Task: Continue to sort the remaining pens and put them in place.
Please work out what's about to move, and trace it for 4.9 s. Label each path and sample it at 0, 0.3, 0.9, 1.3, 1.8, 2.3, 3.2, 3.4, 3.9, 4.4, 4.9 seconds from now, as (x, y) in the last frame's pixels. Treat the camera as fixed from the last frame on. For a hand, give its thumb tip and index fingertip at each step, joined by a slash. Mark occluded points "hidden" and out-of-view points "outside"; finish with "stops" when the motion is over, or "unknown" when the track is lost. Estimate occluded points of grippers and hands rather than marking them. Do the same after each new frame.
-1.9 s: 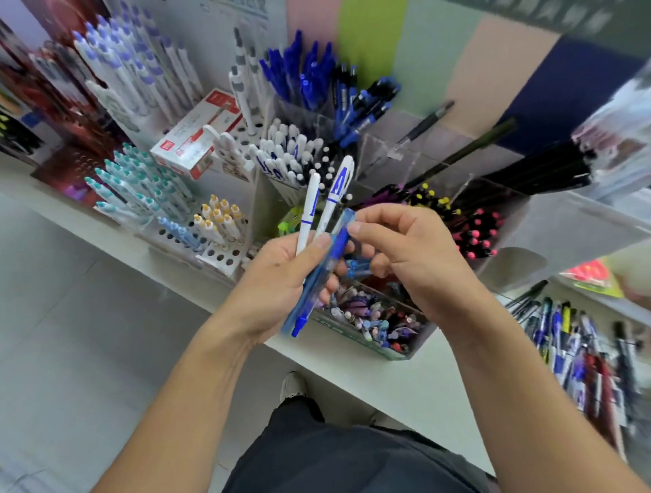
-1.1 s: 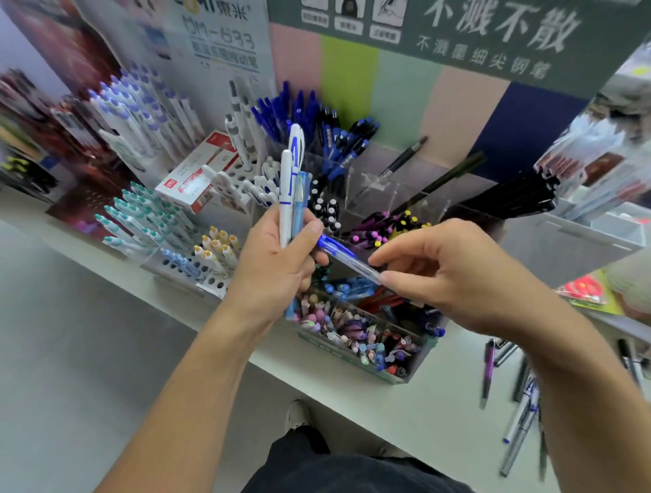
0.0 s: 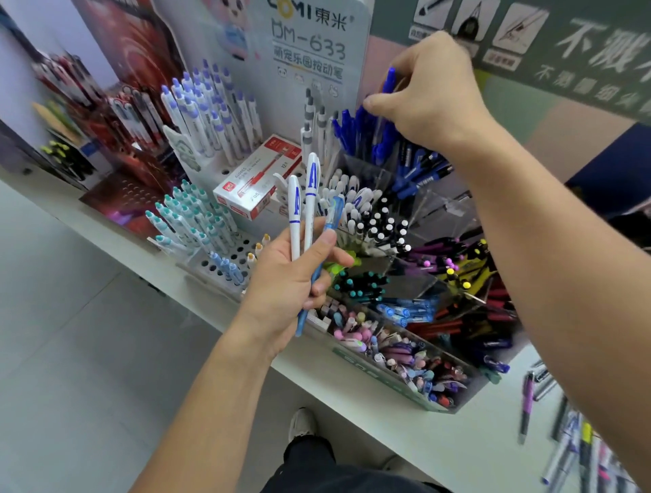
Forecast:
dark blue retractable pen: (384, 114) (391, 133) (382, 147) (381, 151) (377, 152) (377, 152) hidden hidden hidden hidden hidden
white pen with blue clip: (295, 224) (299, 232) (288, 223) (300, 217) (305, 218) (330, 237) (356, 199) (340, 210) (357, 203) (328, 211) (354, 198)
white pen with blue clip: (310, 199) (319, 208) (302, 197) (314, 192) (316, 193) (361, 211) (364, 189) (348, 198) (364, 193) (334, 211) (361, 195)
light blue translucent pen: (318, 266) (320, 270) (312, 253) (325, 249) (334, 250) (342, 285) (302, 210) (297, 214) (302, 219) (299, 214) (291, 216)
left hand: (333, 234)/(332, 225) (324, 239)/(334, 227) (312, 225)/(321, 214) (326, 219)/(335, 205) (332, 220)/(338, 209) (358, 256)/(373, 262) (320, 209)/(317, 200) (309, 216)/(315, 200) (328, 228)/(324, 199) (329, 218)/(322, 208) (324, 220)/(312, 207)
right hand: (372, 96)/(387, 109) (385, 113)/(386, 120) (375, 122)/(394, 113) (362, 122)/(375, 122) (381, 139)/(377, 132) (341, 206)/(350, 222) (358, 170)/(367, 166) (343, 182)/(356, 174) (365, 157)/(385, 156) (337, 191)/(344, 182) (364, 152)/(377, 153)

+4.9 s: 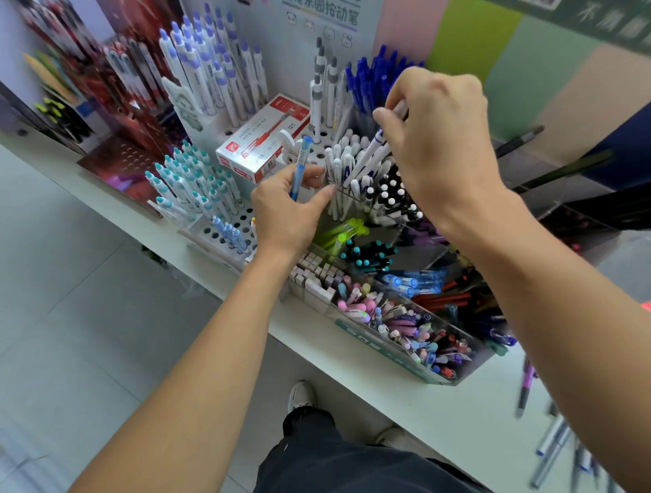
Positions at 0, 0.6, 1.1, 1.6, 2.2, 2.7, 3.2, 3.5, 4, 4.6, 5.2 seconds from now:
white pen with blue clip: (366, 158) (338, 169) hidden hidden hidden hidden hidden hidden hidden hidden hidden
white pen with blue clip: (374, 155) (347, 169) hidden hidden hidden hidden hidden hidden hidden hidden hidden
light blue translucent pen: (298, 179) (306, 174) (302, 181) (420, 210) (468, 277) (419, 282) hidden hidden hidden hidden hidden
magenta and black pen: (526, 384) (526, 384) (526, 384) (526, 384) (526, 384) (526, 384) (526, 384) (526, 384) (514, 406) (511, 376) (544, 339)
clear gel pen with black cap: hidden hidden hidden hidden hidden hidden hidden hidden hidden (516, 338) (513, 313)
slim black pens: (560, 341) (560, 341) (560, 341) (560, 341) (560, 341) (560, 341) (560, 341) (560, 341) (552, 348) (546, 358) (546, 358)
pile of assorted pens: (605, 412) (605, 412) (605, 412) (605, 412) (605, 412) (605, 412) (605, 412) (605, 412) (606, 407) (626, 415) (626, 415)
left hand: (333, 184)/(320, 170) (338, 179)/(324, 152) (331, 196)/(322, 161) (407, 223)/(432, 210) (396, 280)/(388, 268) (398, 288)/(409, 269) (589, 414)/(561, 372) (574, 373)/(543, 329) (526, 362)/(520, 345) (498, 390)/(488, 363) (554, 357)/(512, 327)
right hand: (380, 104)/(394, 107) (335, 152)/(348, 144) (352, 202)/(358, 160) (452, 205)/(449, 206) (488, 281)/(493, 268) (434, 287)/(425, 286) (600, 442)/(620, 450) (553, 435)/(587, 470) (542, 406)/(559, 427) (583, 419)/(587, 444) (610, 413)/(610, 428)

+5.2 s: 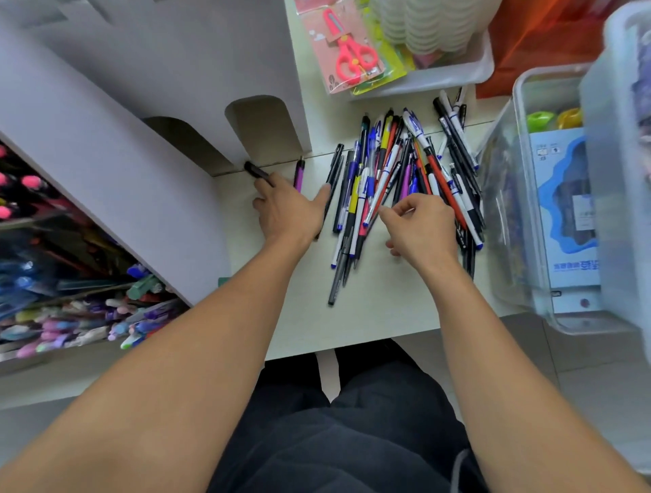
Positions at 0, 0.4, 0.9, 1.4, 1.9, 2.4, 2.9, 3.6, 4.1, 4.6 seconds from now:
magenta and black pen: (298, 179) (328, 186) (332, 170) (280, 236) hidden hidden hidden hidden hidden hidden
yellow and black pen: (353, 199) (353, 199) (346, 184) (289, 218) (227, 237) hidden outside outside outside outside
white pen with blue clip: (341, 239) (341, 239) (310, 254) (276, 270) (223, 281) outside outside outside outside outside
clear gel pen with blue cap: (346, 188) (346, 188) (337, 168) (280, 211) (261, 180) outside outside outside outside outside
clear gel pen with black cap: (260, 175) (310, 165) (306, 184) (302, 205) (288, 189) outside outside (74, 286) hidden hidden
slim black pens: (332, 185) (336, 177) (319, 195) (301, 215) (289, 217) outside outside outside outside outside
dark grey capped pens: hidden hidden hidden hidden (250, 255) outside outside outside outside outside
grey pen with black cap: (339, 274) (339, 274) (339, 274) (349, 255) (348, 229) stops
left hand: (325, 185)/(281, 184) (364, 207)/(312, 173) (332, 204)/(325, 195) (299, 248)/(295, 245) (292, 261)/(276, 247) outside outside outside outside outside
right hand: (382, 204)/(388, 218) (391, 201)/(395, 213) (396, 207)/(401, 217) (352, 237)/(357, 243) (286, 89)/(253, 128) outside unknown

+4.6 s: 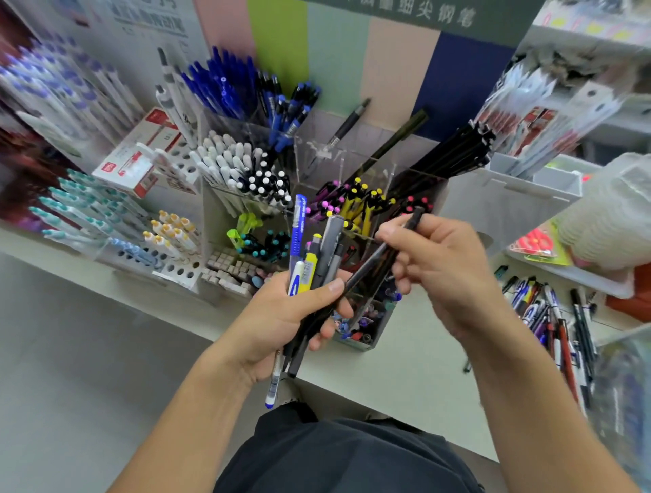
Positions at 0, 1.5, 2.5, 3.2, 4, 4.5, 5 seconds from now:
magenta and black pen: hidden hidden (320, 230) (303, 267) (342, 280) (323, 279) (305, 289)
yellow and black pen: (307, 274) (312, 225) (306, 235) (292, 269) (334, 283) (314, 284) (297, 277)
white pen with blue clip: (284, 333) (306, 293) (297, 294) (274, 319) (320, 328) (305, 328) (280, 330)
clear gel pen with blue cap: (295, 256) (310, 203) (313, 199) (298, 242) (338, 257) (320, 252) (302, 246)
slim black pens: (368, 266) (472, 87) (444, 147) hidden hidden hidden hidden
dark grey capped pens: (315, 295) (336, 247) (360, 252) (399, 275) (384, 276) (394, 278) (370, 274)
left hand: (342, 286)/(351, 285) (357, 235)/(376, 236) (346, 237)/(355, 244) (312, 269)/(321, 268) (347, 287)/(358, 278) (331, 287)/(341, 272) (307, 273)/(321, 281)
right hand: (381, 234)/(380, 242) (460, 100)/outside (383, 215)/(382, 214) (409, 274)/(407, 263) (388, 273)/(391, 265) (389, 284)/(395, 282) (369, 274)/(376, 272)

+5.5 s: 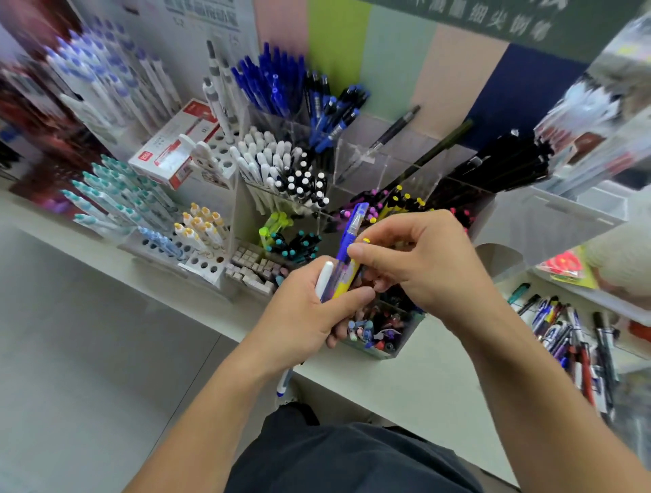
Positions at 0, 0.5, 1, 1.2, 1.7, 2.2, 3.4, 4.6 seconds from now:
magenta and black pen: (330, 283) (322, 271) (325, 270) (324, 273) (309, 270) (346, 301) (356, 201) hidden
yellow and black pen: (346, 278) (399, 217) (395, 225) (392, 218) hidden hidden hidden hidden
white pen with blue clip: (305, 327) (295, 313) (293, 312) (287, 313) (282, 327) (324, 332) (296, 270) (250, 121)
clear gel pen with blue cap: (345, 250) (315, 237) (309, 234) (310, 237) (439, 239) (426, 300) hidden hidden
left hand: (368, 286)/(354, 287) (320, 248)/(337, 249) (328, 253)/(327, 245) (327, 258)/(324, 248) (312, 263)/(324, 268) (352, 269)/(366, 283) (296, 227)/(312, 232) (254, 180)/(237, 159)
right hand: (350, 249)/(358, 254) (395, 203)/(398, 195) (383, 255)/(379, 206) (406, 197)/(399, 181) (467, 212)/(469, 222) (423, 300)/(426, 287) (361, 181)/(361, 159) (236, 70)/(243, 73)

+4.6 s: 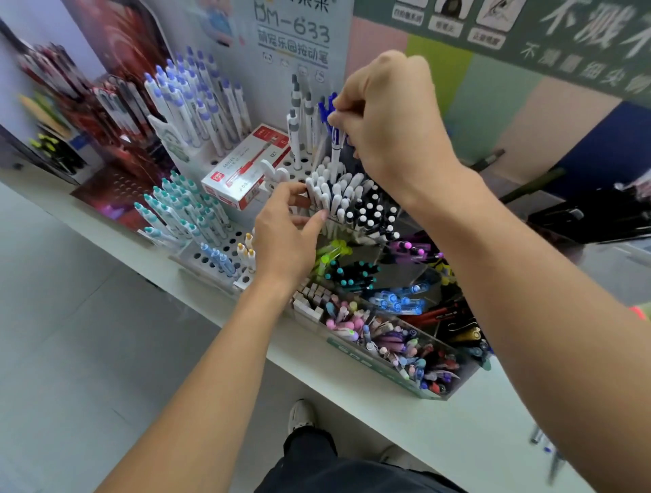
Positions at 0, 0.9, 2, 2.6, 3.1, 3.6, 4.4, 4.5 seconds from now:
white pen with blue clip: (336, 155) (347, 184) hidden hidden hidden hidden hidden hidden
grey pen with black cap: (557, 413) (557, 413) (557, 413) (557, 413) (557, 413) (557, 413) (530, 360) (534, 346)
left hand: (324, 209)/(312, 187) (331, 210)/(320, 163) (330, 213)/(317, 160) (602, 413)/(584, 373) (569, 369)/(560, 352) (547, 435)/(522, 357) (510, 369)/(512, 359) (517, 356)/(513, 346)
right hand: (332, 107)/(337, 110) (359, 174)/(350, 170) (367, 176)/(360, 171) (615, 425)/(624, 420) (556, 410)/(578, 416) (567, 365)/(585, 343) (544, 375)/(562, 358) (543, 378)/(562, 357)

